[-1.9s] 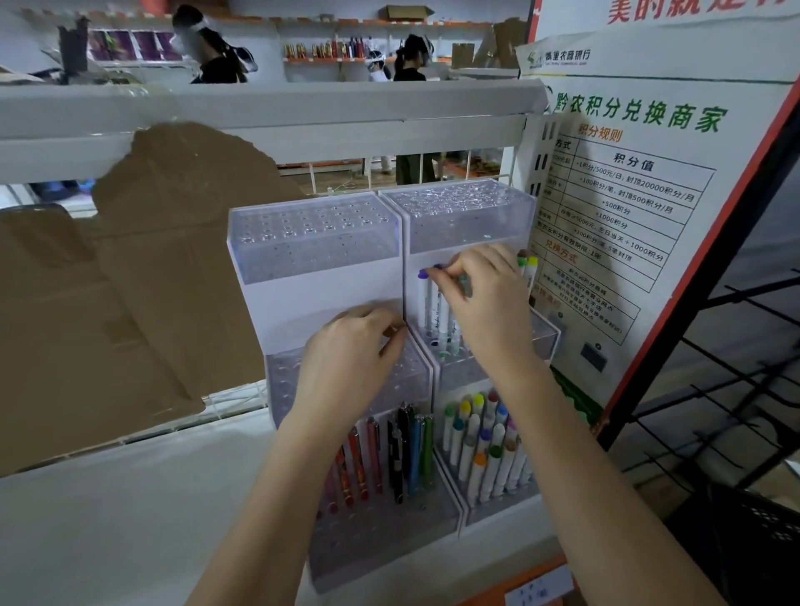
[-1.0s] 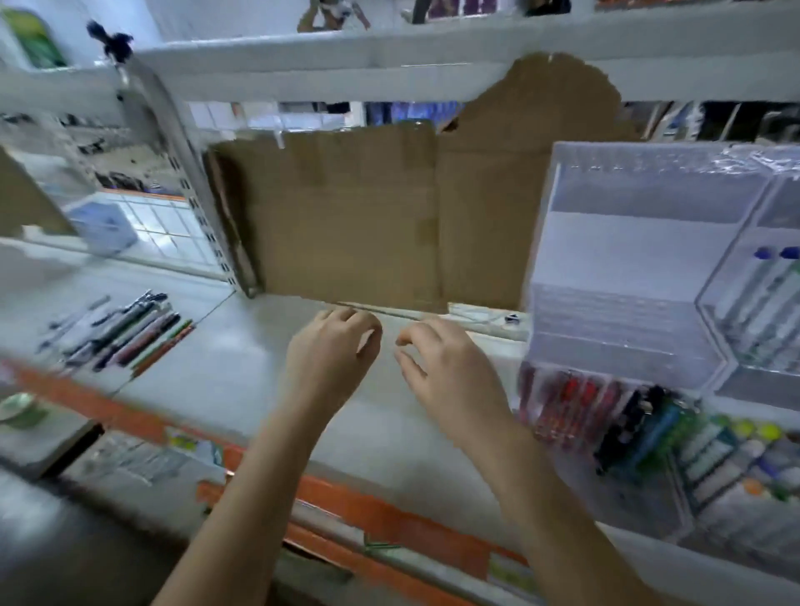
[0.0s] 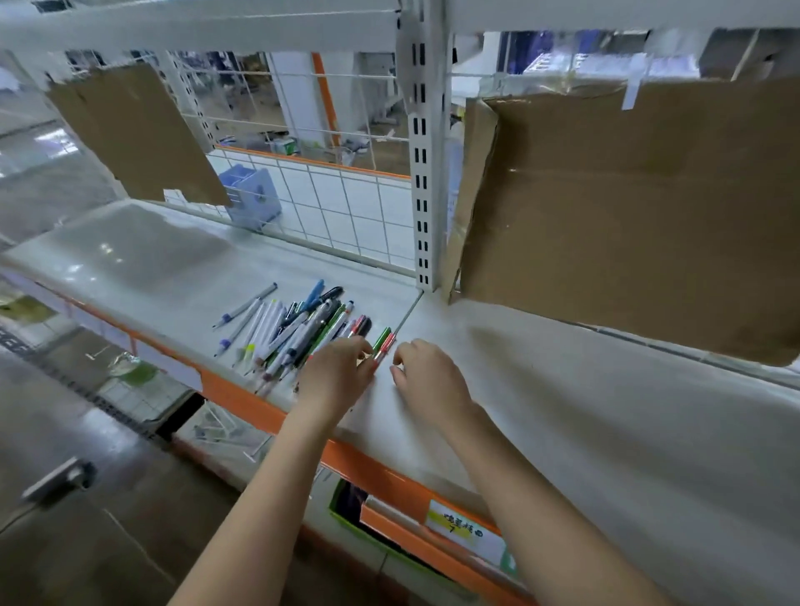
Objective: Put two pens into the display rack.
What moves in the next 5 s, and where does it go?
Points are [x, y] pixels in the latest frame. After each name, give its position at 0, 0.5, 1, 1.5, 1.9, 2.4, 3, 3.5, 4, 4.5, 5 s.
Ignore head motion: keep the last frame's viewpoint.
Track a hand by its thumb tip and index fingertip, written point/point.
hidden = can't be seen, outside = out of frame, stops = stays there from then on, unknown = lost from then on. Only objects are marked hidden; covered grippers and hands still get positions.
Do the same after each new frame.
green pen: [380, 340] [359, 362] [405, 337] [706, 538] outside outside outside outside outside outside outside
red pen: [385, 347] [372, 368] [447, 362] outside outside hidden outside outside outside outside outside
left hand: [371, 353]/[371, 350] [367, 341]/[368, 337] [416, 336]/[432, 323] [710, 536]/[744, 538] outside outside outside outside outside outside outside
right hand: [393, 358]/[399, 355] [390, 335]/[399, 341] [443, 333]/[450, 334] [783, 586]/outside unknown

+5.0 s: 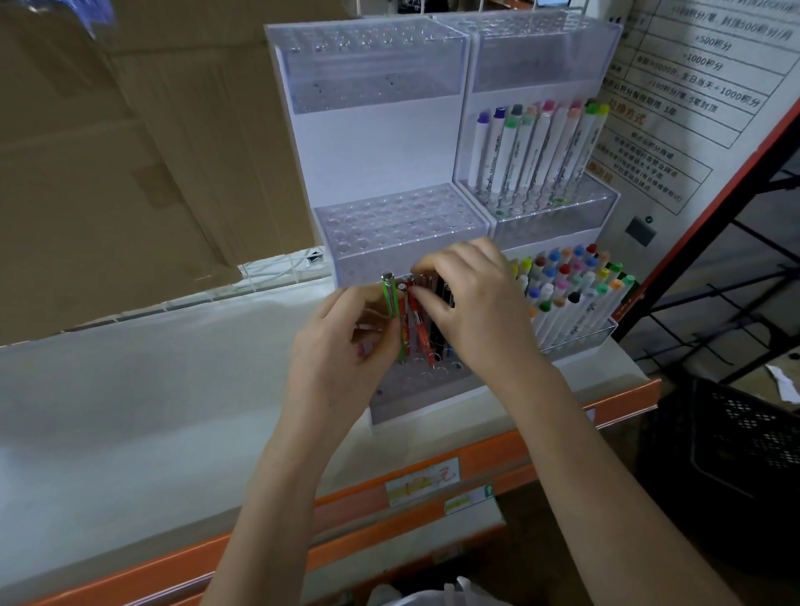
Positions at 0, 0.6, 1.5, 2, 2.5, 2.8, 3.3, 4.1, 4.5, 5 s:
green pen: [394, 312] [388, 311] [401, 313] [405, 312] [410, 317] [416, 322] [416, 311] [408, 332] stops
left hand: [391, 321]/[397, 301] [385, 321]/[395, 300] [400, 316]/[406, 298] [404, 318]/[404, 301] [407, 322]/[412, 295] [411, 322]/[415, 298] [336, 364]/[343, 359] [339, 358]/[344, 358] [339, 364]/[345, 365] [328, 359]/[335, 359]
right hand: [414, 284]/[421, 271] [422, 286]/[425, 283] [428, 297]/[444, 299] [428, 307]/[439, 293] [423, 273]/[423, 257] [421, 274]/[417, 264] [429, 267]/[425, 257] [411, 303]/[421, 298] [420, 297]/[428, 292] [410, 303]/[418, 289]

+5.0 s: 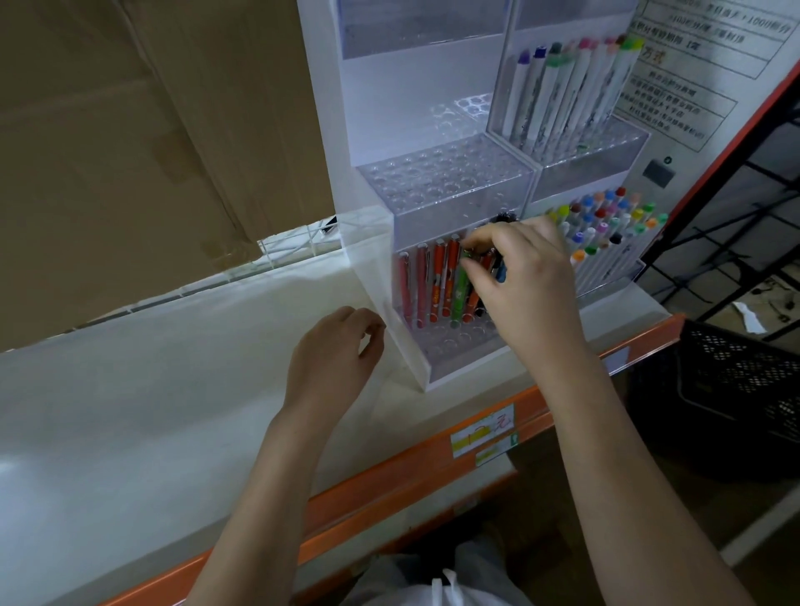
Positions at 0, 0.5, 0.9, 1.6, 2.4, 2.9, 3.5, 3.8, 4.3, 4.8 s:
left hand: [375, 324]/[380, 324] [377, 322]/[381, 320] [373, 317]/[378, 318] [355, 318]/[359, 316] outside outside outside outside outside outside
right hand: [463, 258]/[471, 242] [462, 253]/[472, 239] [461, 245]/[469, 233] [447, 232]/[446, 226] [24, 563]/[14, 550] outside outside outside outside outside

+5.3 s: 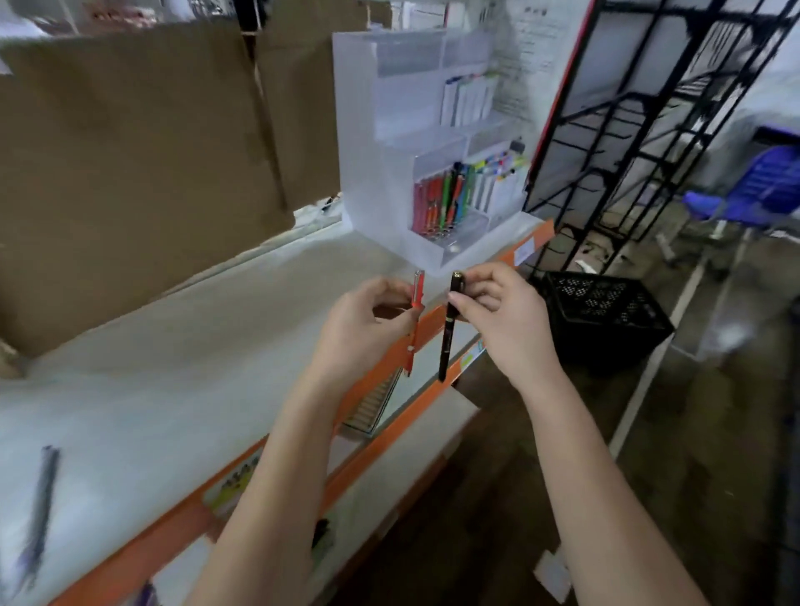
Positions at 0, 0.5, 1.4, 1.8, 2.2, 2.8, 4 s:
orange-red pen with silver clip: [414, 322] [451, 215] [442, 183] [440, 181] [438, 185] [443, 186] [444, 197]
black pen with gold trim: [449, 326] [486, 224] [445, 206] [441, 208] [441, 210] [440, 222] [440, 222]
left hand: [422, 311]/[424, 299] [450, 211]/[452, 201] [436, 187]/[442, 173] [434, 186]/[438, 173] [432, 190]/[437, 177] [437, 195]/[443, 179] [389, 225]/[383, 228]
right hand: [447, 293]/[456, 281] [490, 197]/[500, 176] [450, 182]/[452, 176] [447, 189]/[445, 178] [445, 187]/[445, 180] [449, 161]/[446, 153] [439, 180]/[439, 176]

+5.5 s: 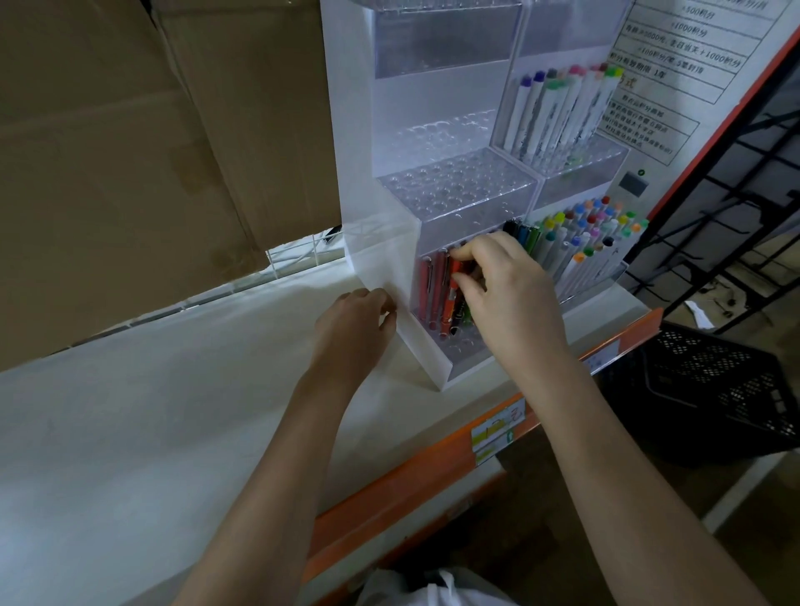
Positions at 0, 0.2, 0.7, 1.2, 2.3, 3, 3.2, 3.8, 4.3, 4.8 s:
orange-red pen with silver clip: [450, 299] [450, 297] [447, 300] [448, 301] hidden hidden hidden hidden hidden [488, 285]
white marker with red ends: hidden hidden hidden hidden outside outside outside outside [561, 390] [637, 105]
white marker with lavender ends: hidden hidden hidden hidden outside outside outside [21, 533] [582, 385] [658, 137]
left hand: [388, 305]/[389, 301] [386, 302]/[386, 299] [380, 300]/[382, 299] [379, 300]/[380, 299] outside outside outside [38, 498]/[20, 491] [531, 376]/[559, 357] [591, 133]/[629, 98]
right hand: [458, 273]/[461, 261] [457, 272]/[459, 255] [449, 270]/[456, 252] [453, 271]/[455, 253] outside outside outside [8, 521]/[14, 508] [574, 381]/[582, 357] [648, 142]/[675, 89]

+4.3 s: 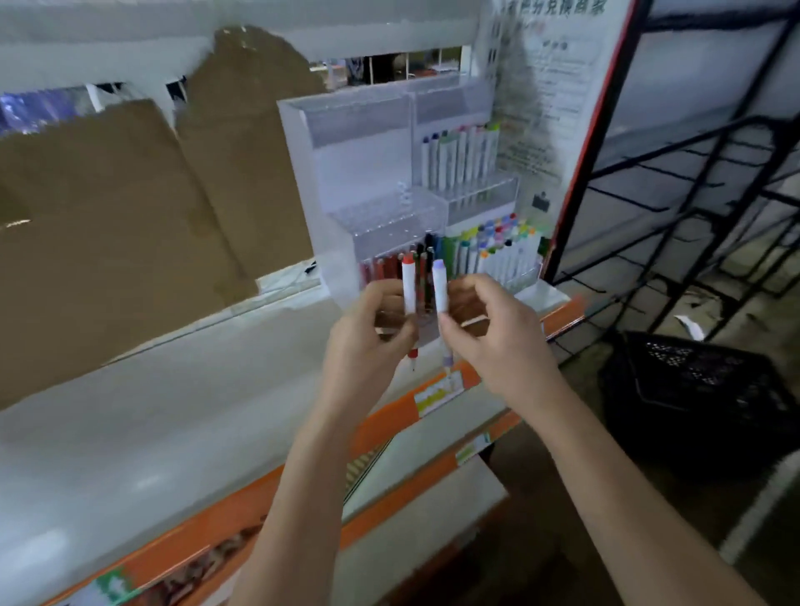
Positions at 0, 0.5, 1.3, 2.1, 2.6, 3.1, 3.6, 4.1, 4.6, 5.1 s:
white marker with red ends: [410, 306] [457, 146] [440, 129] [439, 129] [523, 99] [517, 126] [509, 148] [516, 130] hidden hidden
white marker with lavender ends: [442, 315] [498, 164] [439, 137] [436, 167] [434, 163] [434, 163] [434, 163] [434, 163] [434, 163] hidden
left hand: [413, 316]/[420, 295] [450, 165]/[459, 142] [427, 149]/[430, 131] [428, 151]/[431, 131] [488, 145]/[489, 134] [481, 174]/[480, 172] [478, 179]/[479, 176] [413, 173]/[407, 185] [213, 343]/[215, 345] outside
right hand: [436, 312]/[440, 297] [493, 167]/[501, 134] [434, 137]/[430, 89] [436, 142]/[432, 143] [511, 86]/[514, 62] [507, 115]/[511, 100] [500, 135]/[501, 133] [463, 137]/[453, 128] [272, 314]/[253, 309] [36, 528]/[12, 522]

